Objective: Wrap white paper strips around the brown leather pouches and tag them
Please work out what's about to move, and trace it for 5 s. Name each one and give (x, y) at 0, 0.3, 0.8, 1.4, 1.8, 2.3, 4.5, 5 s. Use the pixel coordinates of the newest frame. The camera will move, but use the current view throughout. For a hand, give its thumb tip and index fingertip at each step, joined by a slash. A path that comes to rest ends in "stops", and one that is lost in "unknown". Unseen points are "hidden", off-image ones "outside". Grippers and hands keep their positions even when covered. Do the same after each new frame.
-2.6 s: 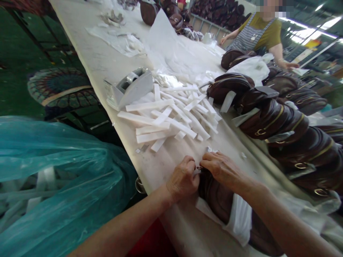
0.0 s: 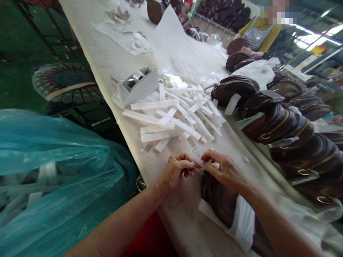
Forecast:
brown leather pouch with white wrap: (240, 216) (240, 214) (240, 215) (239, 214) (239, 212) (240, 212) (225, 192) (279, 253)
right hand: (208, 164)/(203, 163) (215, 165)/(200, 157) (202, 161)/(200, 147) (195, 158)/(199, 155) (223, 153)/(227, 155) (224, 175)/(228, 179) (268, 220)/(264, 206) outside

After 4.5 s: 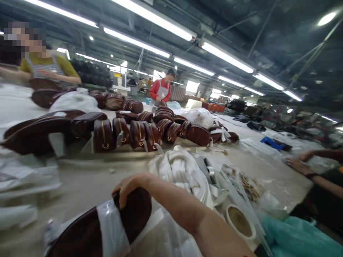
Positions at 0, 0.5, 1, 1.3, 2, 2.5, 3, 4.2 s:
brown leather pouch with white wrap: (102, 228) (153, 205) (251, 160) (251, 160) hidden hidden hidden hidden
brown leather pouch with gold zipper: (153, 136) (153, 136) (153, 136) (153, 136) (154, 137) (154, 150) (90, 246) (104, 230)
right hand: (121, 209)/(116, 204) (174, 191)/(174, 185) unknown

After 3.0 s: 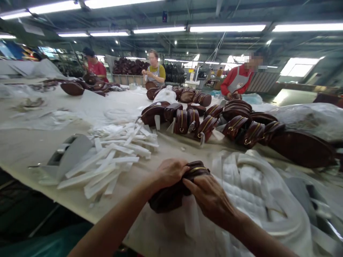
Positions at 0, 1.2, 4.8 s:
brown leather pouch with gold zipper: (177, 187) (182, 185) (194, 202)
wide white paper strip: (191, 218) (191, 218) (188, 161)
left hand: (189, 167)/(190, 172) (179, 172)/(173, 166) (191, 178)/(187, 180)
right hand: (196, 189)/(184, 179) (186, 175)/(194, 172) (183, 157)/(185, 159)

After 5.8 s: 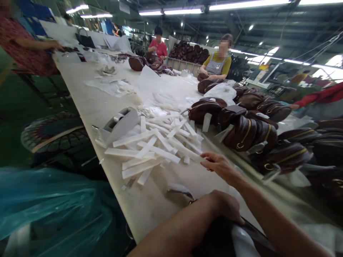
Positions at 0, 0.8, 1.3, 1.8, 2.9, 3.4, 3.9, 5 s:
wide white paper strip: (239, 188) (239, 188) (239, 188) (239, 188) (246, 191) (238, 223) (253, 249) outside
narrow white paper strip: (192, 155) (209, 188) (203, 194) stops
right hand: (202, 164)/(199, 161) (265, 237)/(252, 226) (269, 242)/(255, 232) (243, 197)/(245, 203) (243, 197)/(246, 190) (259, 252)/(255, 236) outside outside

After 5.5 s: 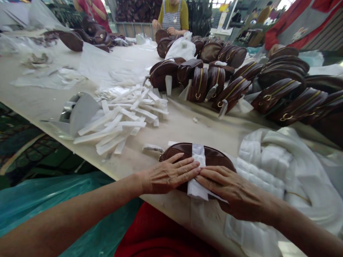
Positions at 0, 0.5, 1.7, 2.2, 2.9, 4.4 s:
white padded roll: (197, 183) (197, 167) stops
wide white paper strip: (199, 175) (198, 173) (198, 183) (197, 184) (196, 182) (198, 162)
left hand: (184, 180)/(200, 171) (184, 182)/(196, 176) (198, 174)/(204, 167) (196, 174)/(204, 167) (197, 183)/(203, 171) (199, 198)/(204, 178)
right hand: (218, 191)/(194, 180) (208, 186)/(196, 182) (210, 193)/(195, 189) (206, 194)/(193, 189) (208, 190)/(199, 188) (207, 193)/(199, 191)

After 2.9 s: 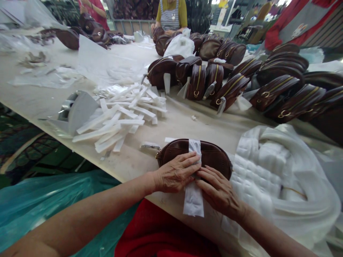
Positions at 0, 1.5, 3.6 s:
brown leather pouch with gold zipper: (195, 163) (195, 163) (192, 154)
wide white paper strip: (194, 178) (195, 159) hidden
left hand: (195, 179)/(200, 167) (197, 194)/(201, 174) unknown

